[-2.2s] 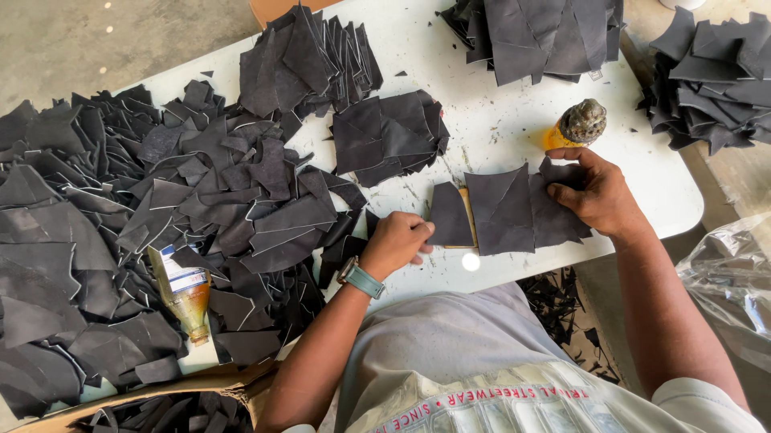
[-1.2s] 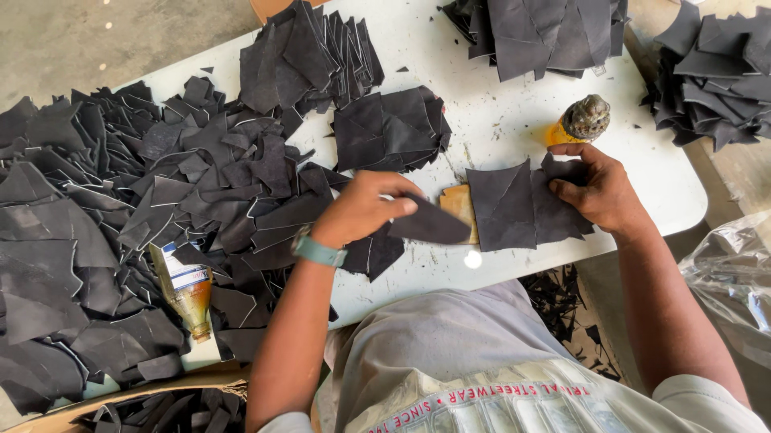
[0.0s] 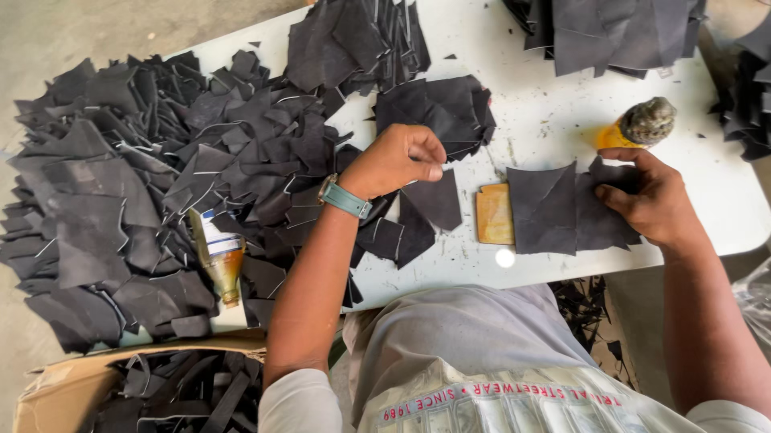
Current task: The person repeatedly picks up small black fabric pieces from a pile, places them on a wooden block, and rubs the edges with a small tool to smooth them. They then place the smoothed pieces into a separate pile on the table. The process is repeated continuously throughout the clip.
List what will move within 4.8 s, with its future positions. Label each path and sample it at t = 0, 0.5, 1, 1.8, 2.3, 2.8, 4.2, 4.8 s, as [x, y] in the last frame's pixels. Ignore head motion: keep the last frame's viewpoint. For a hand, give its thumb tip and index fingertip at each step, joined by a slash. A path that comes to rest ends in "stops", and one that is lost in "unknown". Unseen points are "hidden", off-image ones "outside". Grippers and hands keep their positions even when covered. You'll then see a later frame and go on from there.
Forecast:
black four-sided fabric piece: [436, 200] [408, 218] stops
black tapered fabric piece: hidden hidden hidden [296, 260] [370, 246] [494, 226] [492, 222] [438, 208]
left hand: [439, 176]/[441, 163] [250, 237]/[246, 224] [267, 357]/[235, 279] [289, 275]/[272, 272] [359, 258]/[350, 223] [479, 206]/[472, 192] [494, 184]/[499, 167] [437, 164]/[437, 140]
right hand: [601, 193]/[602, 158] [590, 190]/[596, 168] [581, 194]/[583, 171] [594, 194]/[595, 168] [590, 192]/[592, 160] [618, 197]/[618, 160] [601, 192]/[603, 155] [600, 188]/[601, 157]

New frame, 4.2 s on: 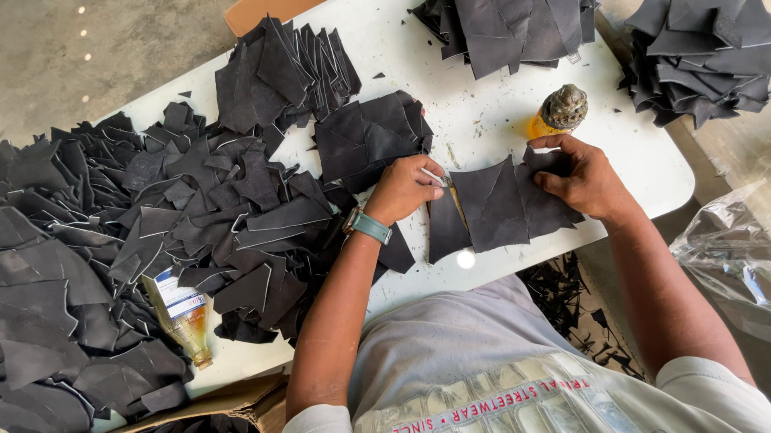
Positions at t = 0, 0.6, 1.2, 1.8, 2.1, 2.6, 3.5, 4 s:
black tapered fabric piece: [446, 229] [391, 226] [391, 226] [391, 226] [391, 226] [391, 226] hidden hidden
dark trapezoid fabric piece: hidden hidden hidden [228, 291] [225, 269] [320, 236] [405, 222] [437, 221]
left hand: [439, 193]/[441, 176] [377, 186]/[373, 163] [233, 300]/[214, 291] [282, 299]/[264, 289] [240, 288]/[237, 281] [317, 257]/[288, 227] [398, 196]/[402, 185] [430, 196]/[425, 187]

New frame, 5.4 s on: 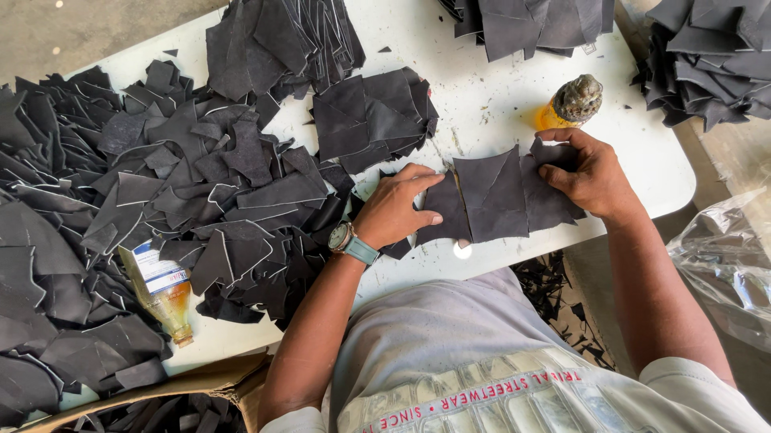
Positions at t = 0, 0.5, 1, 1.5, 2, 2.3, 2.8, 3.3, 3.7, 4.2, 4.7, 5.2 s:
dark trapezoid fabric piece: [446, 209] [392, 207] hidden hidden hidden hidden [405, 222] [391, 197] [431, 217] [402, 213] [421, 223] [427, 217]
left hand: [439, 221]/[442, 178] [372, 188]/[365, 171] [481, 234]/[482, 174] [470, 249]/[467, 166] [468, 253]/[464, 168] [470, 255]/[465, 165] [408, 219]/[389, 177] [397, 228]/[401, 222] [415, 203]/[411, 184] [409, 248]/[432, 238] [409, 207]/[400, 192] [419, 206]/[431, 181]
right hand: [544, 174]/[541, 139] [547, 173]/[543, 140] [537, 177]/[535, 140] [553, 177]/[535, 157] [570, 175]/[554, 151] [521, 190]/[516, 167] [465, 227]/[462, 195] stops

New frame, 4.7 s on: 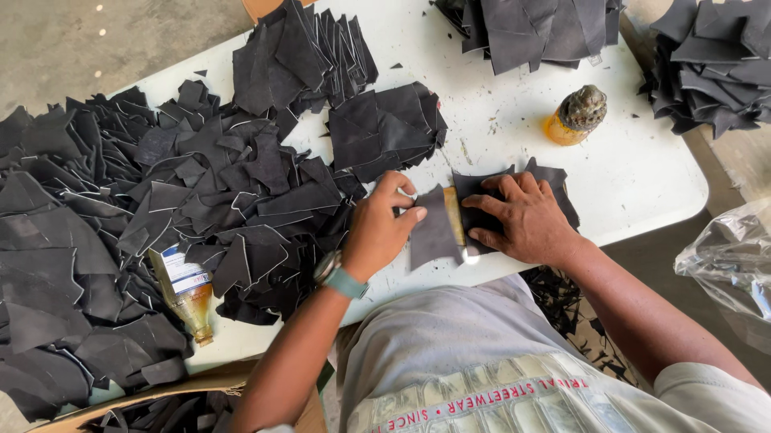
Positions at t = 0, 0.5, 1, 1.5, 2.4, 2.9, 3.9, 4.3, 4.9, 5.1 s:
dark trapezoid fabric piece: [432, 229] [438, 224] [443, 222] [444, 215] [442, 219] [395, 186] [177, 234] [221, 288] [206, 301] [206, 301]
left hand: [420, 213]/[411, 199] [431, 212]/[442, 188] [436, 211]/[443, 186] [447, 237]/[444, 204] [432, 240]/[419, 229] [363, 208]/[360, 192] [135, 275]/[125, 264] [200, 310]/[173, 308] [244, 251]/[222, 236] [252, 261]/[212, 219]
right hand: [473, 234]/[468, 201] [476, 233]/[469, 202] [467, 235]/[471, 202] [467, 236]/[463, 197] [461, 237]/[458, 195] [462, 235]/[466, 184] stops

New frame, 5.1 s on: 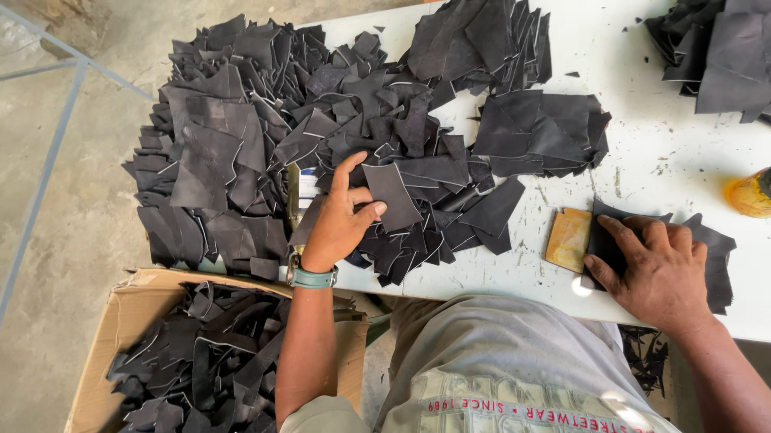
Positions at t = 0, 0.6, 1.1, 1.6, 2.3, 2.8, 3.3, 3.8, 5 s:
black rectangular fabric piece: [392, 196] [556, 217] [569, 239] [553, 237] [576, 234] [576, 234] [567, 243] [555, 215] [573, 236]
left hand: [381, 206]/[364, 155] [536, 209]/[527, 186] [569, 217]/[576, 198] [528, 218]/[536, 178] [567, 226]/[562, 222] [566, 229]/[564, 203] [557, 215]/[548, 201] [544, 216]/[543, 213] [562, 225]/[555, 198]
right hand: [589, 262]/[609, 220] [591, 263]/[611, 220] [593, 259]/[609, 219] [598, 258]/[613, 217] [604, 261]/[621, 217] [601, 259]/[618, 218] [600, 260]/[617, 217] [600, 258]/[617, 216] [597, 259]/[611, 243]

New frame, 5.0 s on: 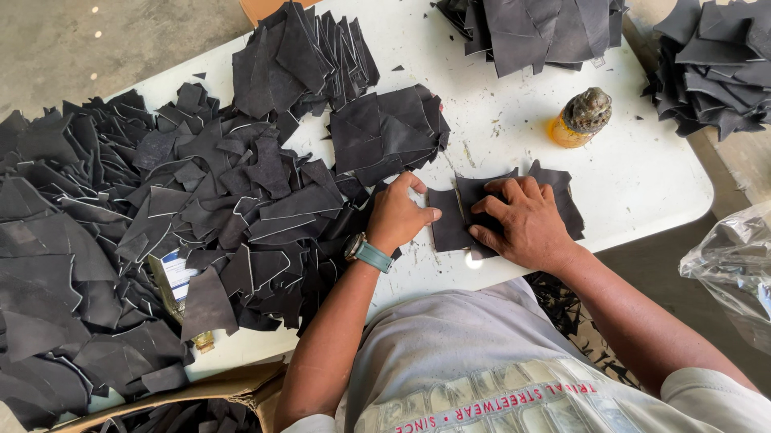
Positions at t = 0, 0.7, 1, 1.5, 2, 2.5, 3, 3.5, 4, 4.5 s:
black rectangular fabric piece: [448, 220] [450, 220] [448, 219] [451, 223] [450, 227] [446, 232] [447, 222] [449, 235] [389, 262] [167, 252]
left hand: [436, 213]/[422, 191] [442, 215]/[423, 192] [438, 213]/[420, 190] [450, 231]/[438, 192] [434, 204]/[422, 174] [442, 228]/[445, 194] [448, 223]/[458, 199] [445, 222]/[436, 204] [383, 240]/[376, 225] [141, 236]/[126, 227]
right hand: [474, 233]/[479, 215] [470, 233]/[476, 209] [466, 239]/[461, 204] [476, 227]/[467, 196] [472, 240]/[464, 207] [462, 238]/[456, 202] [561, 200]/[566, 172] [486, 211]/[485, 191] [455, 230]/[448, 211] [457, 224]/[448, 207]

